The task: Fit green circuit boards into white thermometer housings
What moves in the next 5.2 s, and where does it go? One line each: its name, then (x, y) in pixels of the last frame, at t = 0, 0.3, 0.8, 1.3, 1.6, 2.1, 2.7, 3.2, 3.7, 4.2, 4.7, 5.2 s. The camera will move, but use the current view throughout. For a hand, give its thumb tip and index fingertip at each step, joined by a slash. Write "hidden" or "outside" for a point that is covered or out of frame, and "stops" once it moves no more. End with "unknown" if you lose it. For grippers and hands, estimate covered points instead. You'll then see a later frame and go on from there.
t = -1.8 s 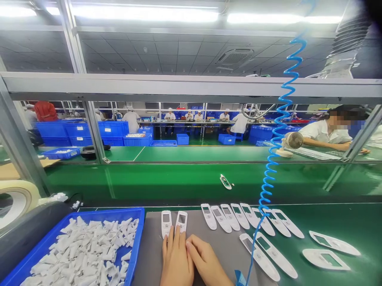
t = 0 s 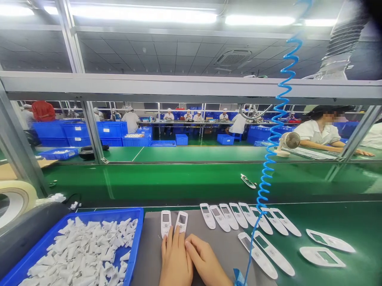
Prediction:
white thermometer housing: (166, 223) (166, 223) (166, 224) (166, 224) (166, 225) (165, 225) (161, 227) (161, 226) (162, 227) (161, 225) (155, 237) (155, 241)

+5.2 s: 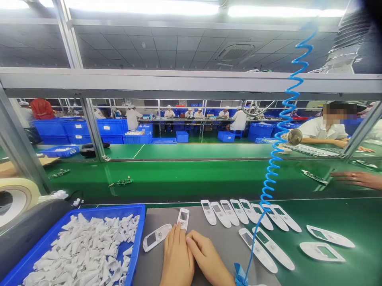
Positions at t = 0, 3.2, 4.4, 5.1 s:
green circuit board with display: (123, 182) (173, 253) (191, 228) (192, 229)
left hand: (184, 244)/(184, 229) (191, 232)/(203, 236) (195, 238)/(193, 230) (195, 239)/(198, 228)
right hand: (187, 237)/(189, 251) (200, 228)/(188, 224) (204, 233)/(202, 239) (204, 232)/(205, 240)

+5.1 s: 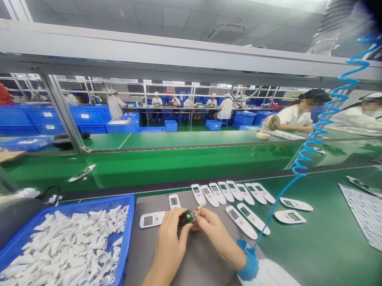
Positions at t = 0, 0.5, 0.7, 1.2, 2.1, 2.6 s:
white thermometer housing: (175, 205) (175, 205) (175, 205) (175, 205) (179, 210) (186, 226)
green circuit board with display: (186, 218) (189, 218) (188, 221) (162, 208) (164, 214) (173, 220)
clear protective film: hidden hidden (192, 218) (186, 180) (176, 184) (176, 184)
left hand: (187, 223)/(189, 212) (190, 223)/(192, 210) (191, 219)/(194, 210) (159, 201)/(165, 197) (164, 205)/(167, 204) (173, 208)/(180, 210)
right hand: (195, 216)/(196, 222) (194, 214)/(196, 224) (198, 215)/(201, 226) (187, 184)/(186, 187) (180, 209)/(185, 213) (190, 221)/(181, 225)

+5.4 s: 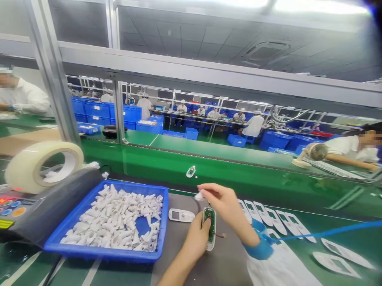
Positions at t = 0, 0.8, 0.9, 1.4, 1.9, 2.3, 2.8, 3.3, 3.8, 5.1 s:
white thermometer housing: (209, 230) (225, 247) (225, 247) (222, 242) (220, 233) (222, 230) (225, 233) (224, 228) (221, 231) hidden
green circuit board with display: (209, 225) (227, 242) (227, 242) (224, 238) (221, 230) (222, 227) (225, 231) (224, 227) (221, 229) hidden
white cone-shaped probe cap: (199, 196) (236, 220) (235, 219) (235, 217) (233, 217) (232, 218) (233, 218) (230, 219) (228, 218) hidden
left hand: (217, 216)/(218, 214) (234, 232)/(234, 232) (233, 232)/(232, 231) (225, 233)/(228, 229) (220, 227)/(222, 223) (223, 227)/(225, 220) (222, 228)/(217, 215) (225, 229)/(226, 219) (225, 232)/(222, 219) unknown
right hand: (201, 194)/(198, 191) (240, 212)/(235, 209) (238, 212)/(233, 208) (238, 212)/(233, 217) (236, 215)/(231, 216) (235, 214)/(231, 216) (235, 213)/(233, 221) (232, 220)/(228, 220) (227, 217)/(234, 231) (8, 237)/outside

